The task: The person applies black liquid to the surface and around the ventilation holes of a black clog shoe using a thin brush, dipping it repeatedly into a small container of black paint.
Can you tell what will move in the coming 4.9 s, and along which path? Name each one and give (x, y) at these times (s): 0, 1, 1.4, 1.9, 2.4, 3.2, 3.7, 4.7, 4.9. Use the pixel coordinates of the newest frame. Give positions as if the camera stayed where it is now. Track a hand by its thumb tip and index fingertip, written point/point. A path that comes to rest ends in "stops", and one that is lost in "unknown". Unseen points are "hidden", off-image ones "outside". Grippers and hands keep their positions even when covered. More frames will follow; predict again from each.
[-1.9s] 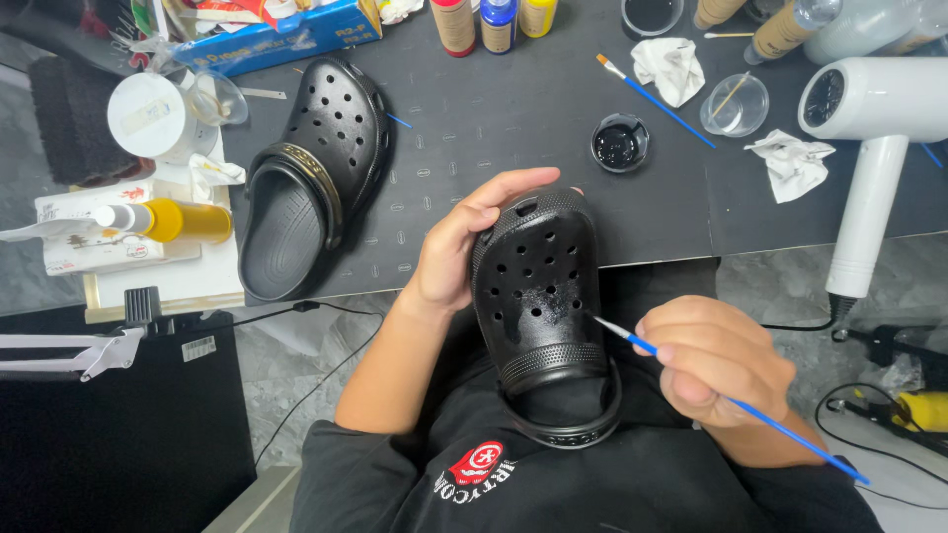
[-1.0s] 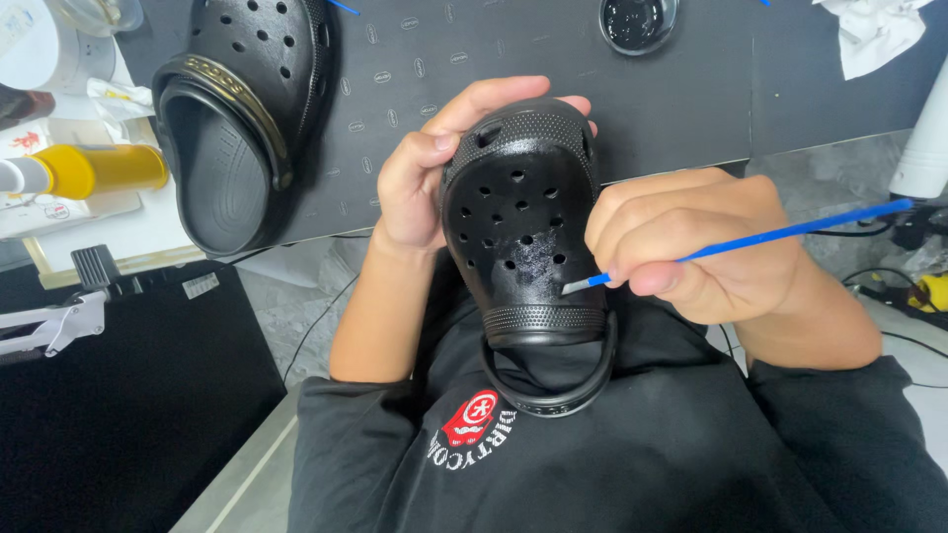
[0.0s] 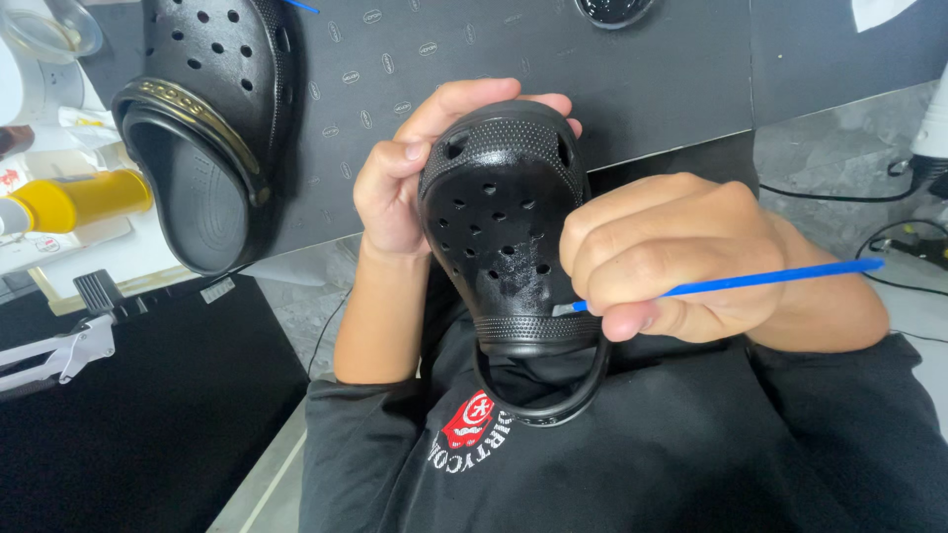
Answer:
thin blue paintbrush: (718, 284) (765, 271) (755, 269) (778, 382) (748, 385) (669, 420) (721, 405) (690, 424) (755, 392)
left hand: (415, 144)/(508, 97) (433, 145)/(528, 80) (431, 145)/(523, 89) (434, 142)/(517, 83) (442, 150)/(527, 88) (447, 140)/(523, 83) (447, 151)/(527, 86) (419, 180)/(517, 106) (418, 178)/(517, 112)
right hand: (622, 329)/(613, 304) (701, 311)/(665, 279) (703, 288)/(685, 248) (674, 330)/(709, 304) (669, 349)/(683, 301) (617, 421)/(623, 331) (645, 411)/(648, 323) (651, 450)/(648, 351) (686, 376)/(689, 306)

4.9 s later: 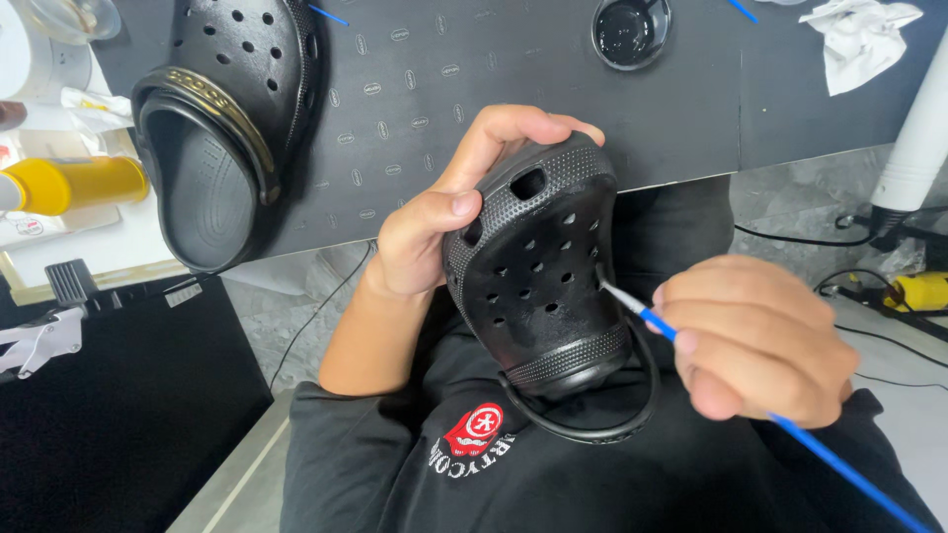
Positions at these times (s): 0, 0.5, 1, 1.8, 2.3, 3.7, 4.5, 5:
thin blue paintbrush: (766, 410) (742, 428) (756, 412) (721, 446) (707, 441) (655, 431) (672, 437) (683, 384)
left hand: (464, 196)/(550, 143) (471, 196)/(551, 143) (471, 196)/(551, 143) (471, 191)/(549, 133) (470, 183)/(545, 123) (486, 173)/(554, 115) stops
right hand: (705, 395)/(701, 330) (692, 433)/(685, 346) (704, 426)/(698, 340) (662, 451)/(654, 356) (631, 438)/(630, 350) (591, 432)/(600, 354) (605, 432)/(610, 346) (612, 374)/(636, 306)

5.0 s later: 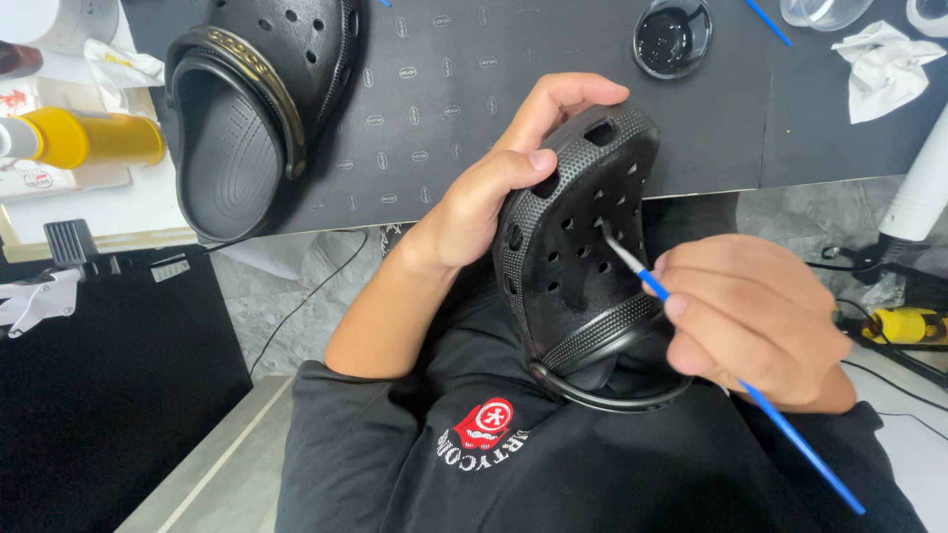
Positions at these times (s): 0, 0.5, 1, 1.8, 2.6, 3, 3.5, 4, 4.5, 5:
thin blue paintbrush: (732, 369) (769, 414) (800, 355) (746, 370) (724, 387) (727, 386) (751, 354) (722, 395) (728, 377) (752, 384)
left hand: (546, 156)/(608, 104) (545, 157)/(609, 104) (547, 161)/(610, 108) (546, 163)/(611, 106) (545, 160)/(609, 108) (543, 151)/(604, 98) (555, 138)/(612, 93) (570, 116)/(623, 78) (563, 128)/(616, 85) (565, 131)/(611, 89)
right hand: (661, 356)/(683, 293) (681, 411)/(685, 326) (711, 346)/(722, 272) (672, 354)/(688, 293) (654, 371)/(663, 305) (664, 372)/(661, 308) (654, 338)/(660, 284) (643, 381)/(649, 314) (646, 360)/(658, 298) (653, 383)/(654, 303)

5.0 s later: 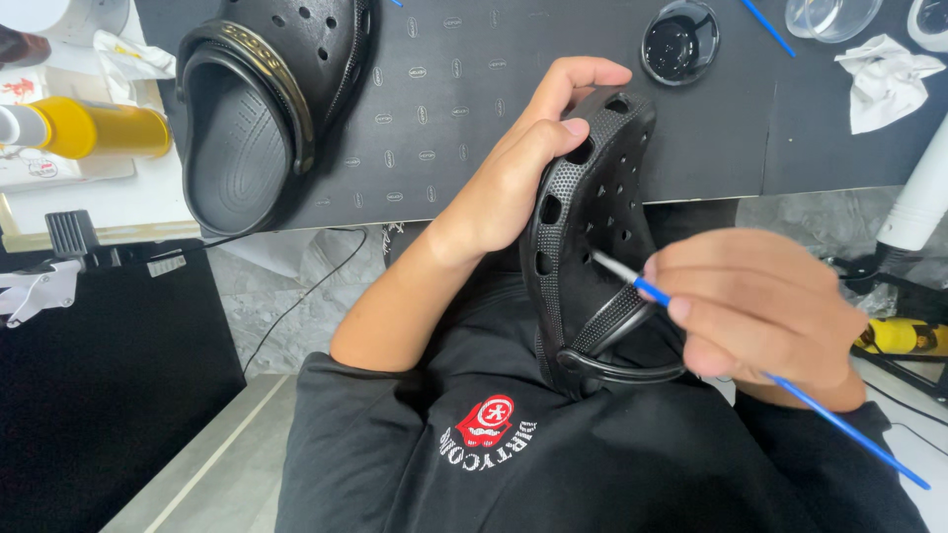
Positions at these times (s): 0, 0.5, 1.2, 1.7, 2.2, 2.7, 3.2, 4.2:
black clog with black strap: (590, 240) (591, 239) (593, 242) (599, 240) (615, 239) (612, 239) (624, 243) (621, 241)
thin blue paintbrush: (760, 369) (754, 356) (737, 378) (791, 347) (815, 302) (781, 341) (834, 301) (788, 314)
left hand: (573, 129)/(617, 90) (570, 135)/(617, 91) (573, 142)/(622, 93) (574, 147)/(622, 94) (583, 150)/(630, 95) stops
right hand: (663, 369)/(662, 292) (685, 371)/(682, 294) (666, 371)/(665, 296) (710, 344)/(711, 273) (718, 294)/(733, 227) (713, 326)/(716, 263) (754, 275)/(760, 224) (737, 293)/(739, 237)

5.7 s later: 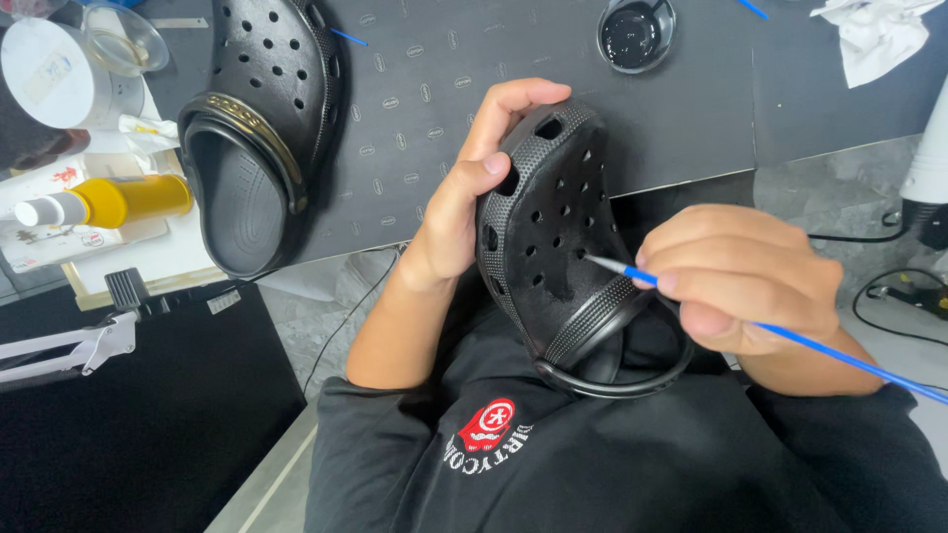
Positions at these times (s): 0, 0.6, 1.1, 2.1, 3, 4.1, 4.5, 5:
black clog with black strap: (558, 249) (555, 248) (554, 246) (550, 250) (554, 249) (541, 225) (537, 229) (548, 244)
thin blue paintbrush: (767, 327) (718, 362) (723, 364) (650, 388) (677, 355) (881, 145) (809, 21) outside
left hand: (498, 165)/(554, 107) (500, 163)/(556, 106) (502, 161)/(556, 104) (512, 148)/(557, 103) (511, 139)/(559, 98) (443, 110)/(511, 30) (445, 96)/(518, 35) (483, 114)/(552, 59)
right hand: (680, 319)/(666, 266) (655, 371)/(639, 302) (626, 368)/(626, 306) (579, 400)/(589, 328) (585, 372)/(599, 325) (915, 137)/(855, 138) (761, 12)/(760, 28) outside

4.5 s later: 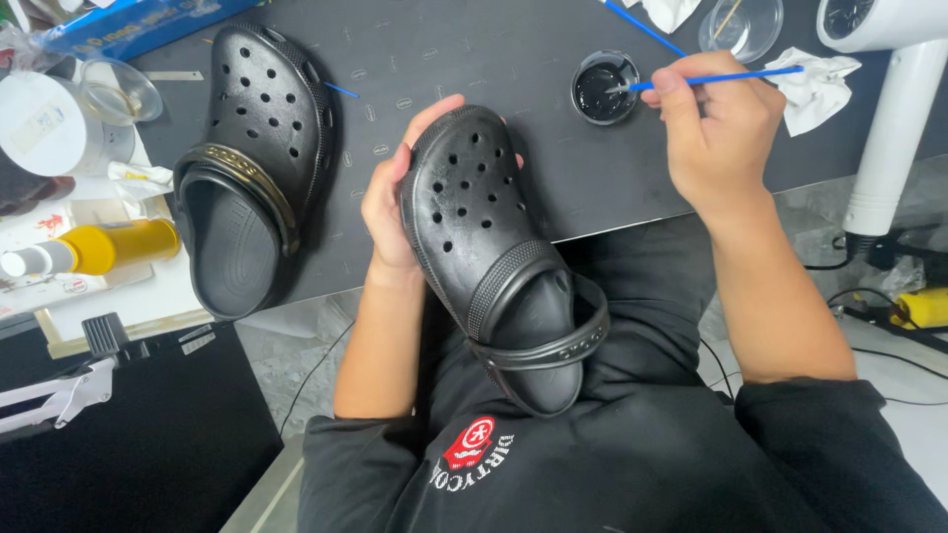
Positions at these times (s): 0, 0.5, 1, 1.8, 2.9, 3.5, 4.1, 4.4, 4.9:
black clog with black strap: (489, 258) (499, 270) (499, 262) (506, 263) stops
thin blue paintbrush: (704, 80) (682, 45) (714, 181) (624, 345) (661, 63) (672, 81) (648, 303) (635, 322) (632, 311)
left hand: (401, 143)/(464, 93) (434, 157)/(495, 113) (424, 169)/(481, 117) (462, 184)/(490, 134) (450, 174)/(485, 124) (456, 177)/(490, 123) (470, 180)/(495, 130) (471, 183)/(499, 133) (477, 185)/(502, 135)
right hand: (665, 73)/(668, 85) (649, 49)/(658, 63) (704, 165)/(694, 161) (555, 349)/(569, 295) (641, 67)/(643, 82) (634, 70)/(642, 88) (590, 309)/(586, 276) (574, 337)/(571, 291) (578, 331)/(578, 278)

